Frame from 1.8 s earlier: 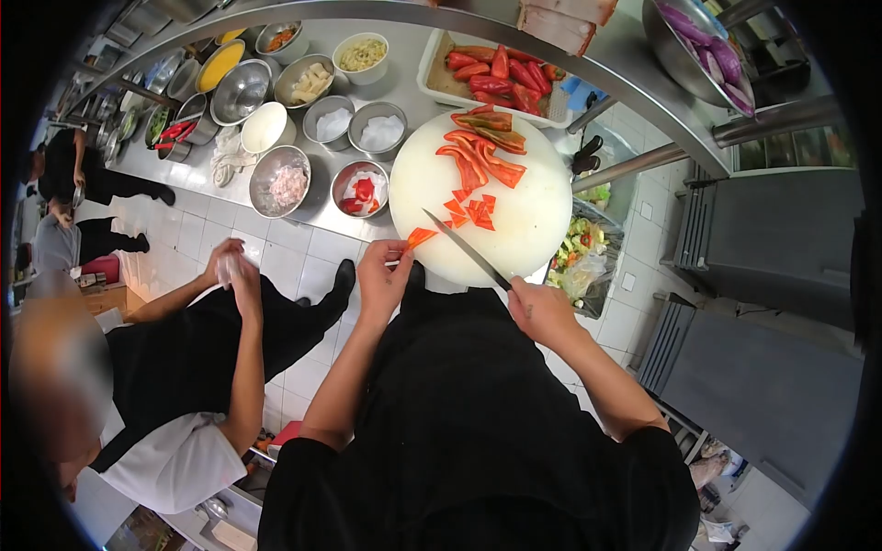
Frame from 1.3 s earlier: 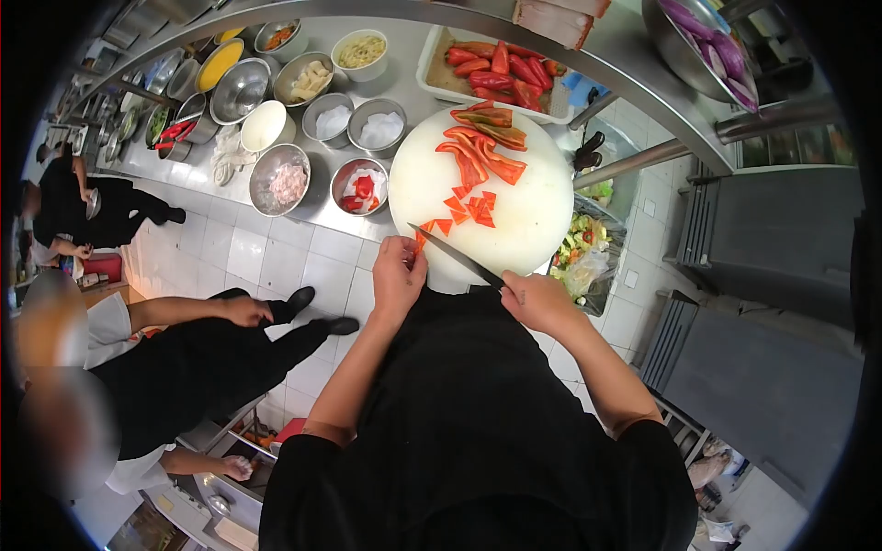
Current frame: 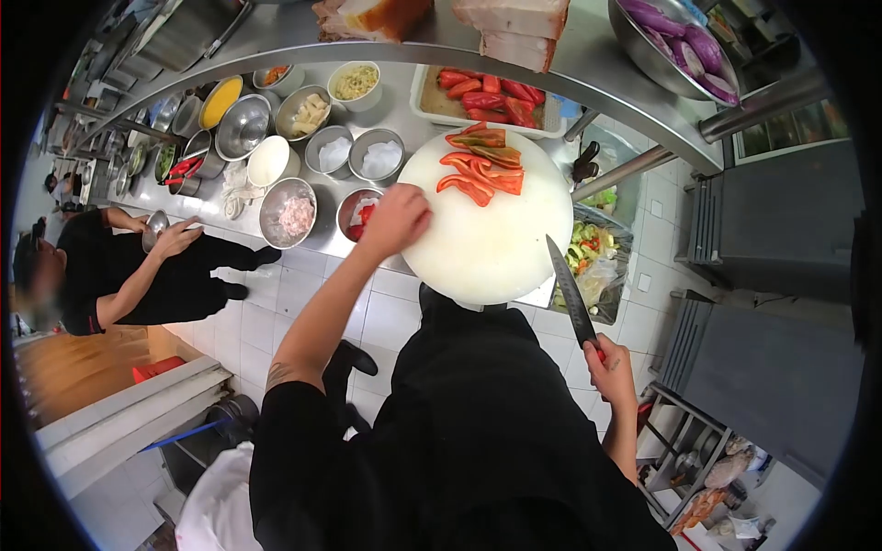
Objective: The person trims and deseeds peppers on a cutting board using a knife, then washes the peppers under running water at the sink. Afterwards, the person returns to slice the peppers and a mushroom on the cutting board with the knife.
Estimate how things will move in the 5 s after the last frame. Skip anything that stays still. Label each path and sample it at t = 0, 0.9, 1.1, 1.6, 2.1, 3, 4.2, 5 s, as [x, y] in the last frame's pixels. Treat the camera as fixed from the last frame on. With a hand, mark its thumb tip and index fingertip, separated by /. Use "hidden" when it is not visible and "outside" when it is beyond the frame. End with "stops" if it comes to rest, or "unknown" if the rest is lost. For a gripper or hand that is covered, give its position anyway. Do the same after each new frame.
kitchen knife: [573, 298] [524, 262] [508, 268] [504, 267] [505, 268] [531, 259] [533, 282] [531, 286]
wide red pepper piece: [467, 187] [463, 245] [464, 246] [461, 253] [461, 248] [437, 198] [425, 156] [425, 156]
left hand: [429, 217]/[425, 210] [452, 248]/[440, 248] [449, 247]/[437, 247] [446, 264]/[436, 259] [450, 265]/[448, 259] [425, 213]/[422, 210] [438, 293]/[440, 283] [421, 267]/[422, 254]
right hand: [586, 344]/[590, 355] [549, 311]/[554, 306] [544, 316]/[548, 310] [535, 313]/[538, 300] [533, 313]/[538, 305] [553, 299]/[560, 303] [556, 327]/[563, 322] [555, 331]/[563, 328]

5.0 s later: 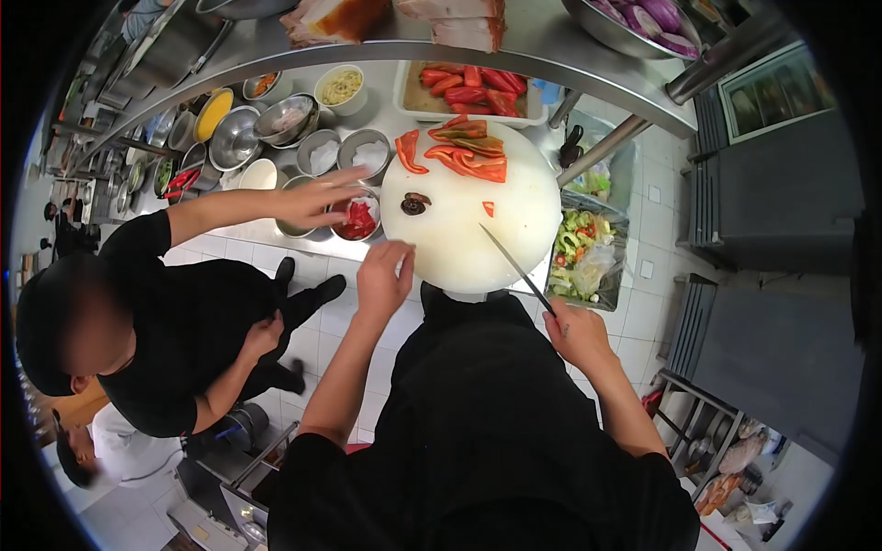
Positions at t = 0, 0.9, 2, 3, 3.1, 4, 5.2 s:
kitchen knife: [521, 271] [487, 262] [463, 254] [472, 256] [472, 262] [476, 260] [463, 252]
dark brown mushroom: [412, 208] [451, 245] [446, 242] [451, 232] stops
dark brown mushroom piece: [419, 198] [419, 198] [419, 198] [419, 198] [423, 199] [445, 241] [443, 239]
left hand: [410, 259]/[410, 246] [441, 255]/[450, 248] [429, 251]/[439, 248] [413, 233]/[423, 224] [410, 204]/[417, 194] [441, 251]/[444, 247] [436, 251]/[441, 247]
right hand: [547, 315]/[556, 312] [522, 303]/[527, 296] [506, 290]/[506, 285] [509, 289]/[515, 283] [511, 294]/[517, 288] [516, 296]/[517, 289] [502, 288]/[502, 281]

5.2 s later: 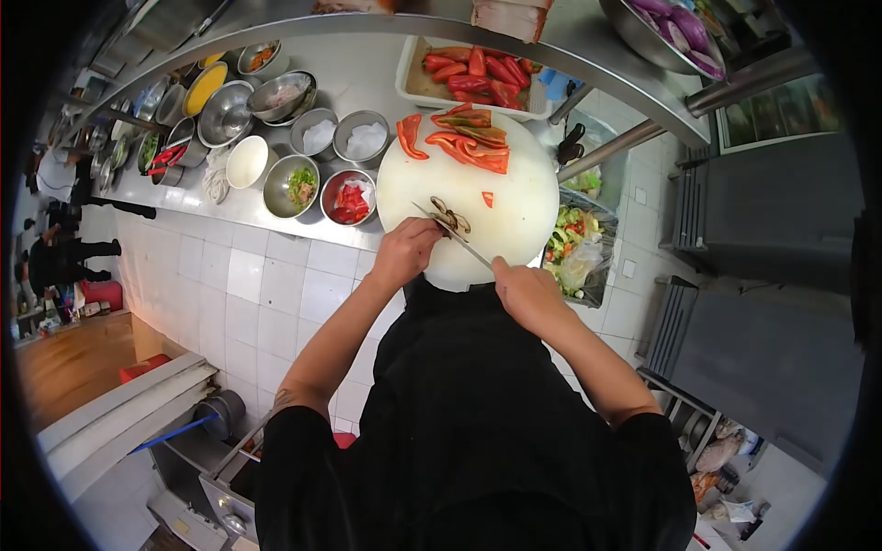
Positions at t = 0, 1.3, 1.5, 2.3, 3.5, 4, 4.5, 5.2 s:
kitchen knife: [462, 241] [474, 251] [476, 252] [482, 254] [478, 253] [477, 255] [471, 262] [494, 268]
left hand: [433, 239]/[439, 235] [433, 245]/[439, 225] [430, 239]/[435, 223] [427, 226]/[437, 215] [444, 240]/[440, 227] [444, 231]/[440, 222] [434, 214]/[433, 203] [451, 244]/[469, 223]

